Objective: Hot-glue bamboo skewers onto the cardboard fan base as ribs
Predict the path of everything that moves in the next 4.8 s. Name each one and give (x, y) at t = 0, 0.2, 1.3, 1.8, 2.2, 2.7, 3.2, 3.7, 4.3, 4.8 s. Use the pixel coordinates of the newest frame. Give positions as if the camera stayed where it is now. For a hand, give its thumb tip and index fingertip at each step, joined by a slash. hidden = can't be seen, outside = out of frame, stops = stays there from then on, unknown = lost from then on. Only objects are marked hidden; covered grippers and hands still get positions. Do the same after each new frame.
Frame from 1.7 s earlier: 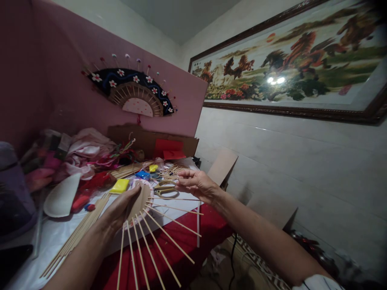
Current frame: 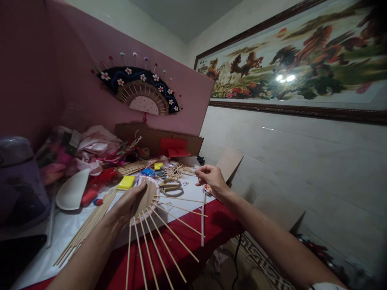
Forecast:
cardboard fan base with bamboo ribs: (147, 201) (148, 201) (147, 200) (150, 202) (151, 206) (151, 209) stops
patterned hot glue gun with long glue stick: (208, 190) (208, 190) (213, 184) (214, 176) (200, 185) (179, 200) (177, 201) (177, 201) (177, 197) (177, 196)
left hand: (148, 185)/(153, 190) (148, 185)/(154, 190) (146, 184)/(152, 188) (151, 185)/(154, 191) (155, 187)/(159, 194) (158, 187)/(161, 196) stops
right hand: (194, 170)/(198, 172) (203, 171)/(202, 174) (214, 188)/(217, 181) (212, 178)/(208, 182) unknown

